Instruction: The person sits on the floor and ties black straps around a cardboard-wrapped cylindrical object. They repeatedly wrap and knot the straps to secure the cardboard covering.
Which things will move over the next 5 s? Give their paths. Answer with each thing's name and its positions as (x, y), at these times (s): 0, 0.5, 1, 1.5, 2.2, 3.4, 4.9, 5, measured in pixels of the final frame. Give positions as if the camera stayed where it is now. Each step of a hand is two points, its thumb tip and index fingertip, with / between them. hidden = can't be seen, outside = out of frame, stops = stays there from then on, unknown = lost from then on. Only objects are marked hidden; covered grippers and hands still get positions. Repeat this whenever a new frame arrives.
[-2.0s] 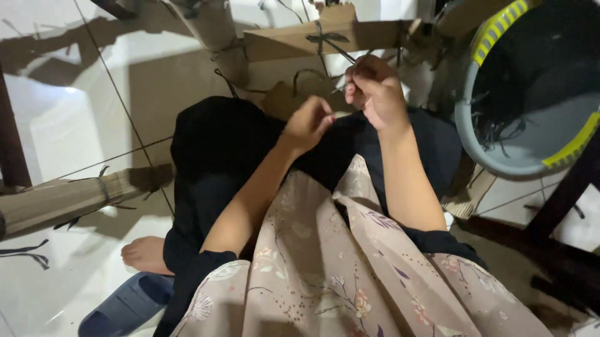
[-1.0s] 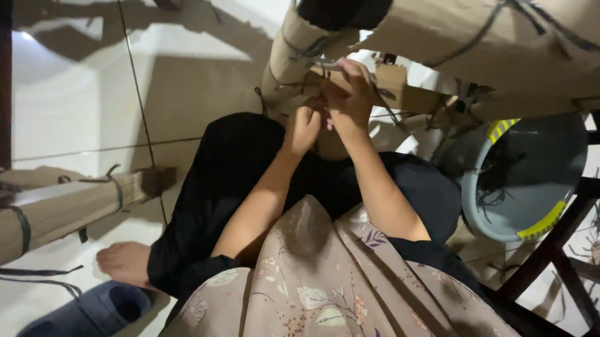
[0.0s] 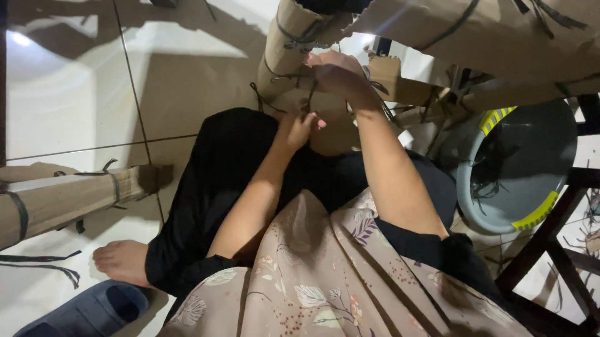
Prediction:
black tying strap: (310, 95) (309, 89) (307, 91) (306, 93) (316, 108) (317, 100) (311, 85) (314, 84)
left hand: (314, 115)/(319, 123) (309, 106)/(316, 106) (315, 107)/(318, 119) (303, 104)/(298, 123) (307, 108)/(307, 111) (320, 97)/(307, 98) (313, 86)/(318, 78) (315, 83)/(319, 78)
right hand: (309, 52)/(317, 74) (306, 53)/(313, 76) (331, 95)/(324, 92) (313, 95)/(306, 102) (320, 121)/(317, 123) (315, 101)/(320, 94) (316, 118)/(324, 117) (320, 115)/(325, 101)

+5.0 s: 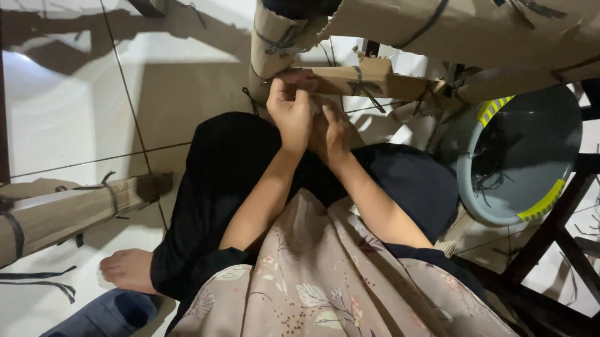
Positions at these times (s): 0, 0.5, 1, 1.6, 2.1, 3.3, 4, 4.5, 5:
black tying strap: (304, 82) (306, 98) (309, 79) (309, 82) (308, 83) (301, 75) (302, 79) (303, 82) (303, 86)
left hand: (304, 82)/(307, 77) (302, 86)/(297, 81) (308, 94)/(306, 80) (301, 93)/(296, 99) (305, 91)/(306, 90) (302, 95)/(295, 93) (299, 96)/(295, 90) (298, 90)/(293, 76) (291, 89)/(286, 89)
right hand: (313, 114)/(318, 99) (292, 110)/(300, 112) (321, 118)/(314, 120) (329, 107)/(325, 108) (320, 77)/(329, 70) (307, 80)/(304, 85) (306, 89)/(299, 86) (313, 88)/(308, 93) (315, 111)/(314, 111)

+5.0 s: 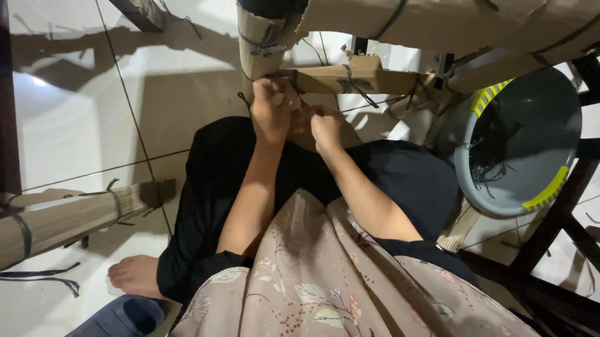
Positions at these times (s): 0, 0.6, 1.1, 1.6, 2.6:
left hand: (283, 89)/(278, 89) (313, 118)/(305, 104) (355, 173)/(362, 165) (401, 179)/(406, 181) (468, 180)/(464, 190)
right hand: (309, 109)/(309, 110) (350, 151)/(346, 147) (390, 145)/(390, 141) (433, 152)/(434, 148) (455, 166)/(452, 164)

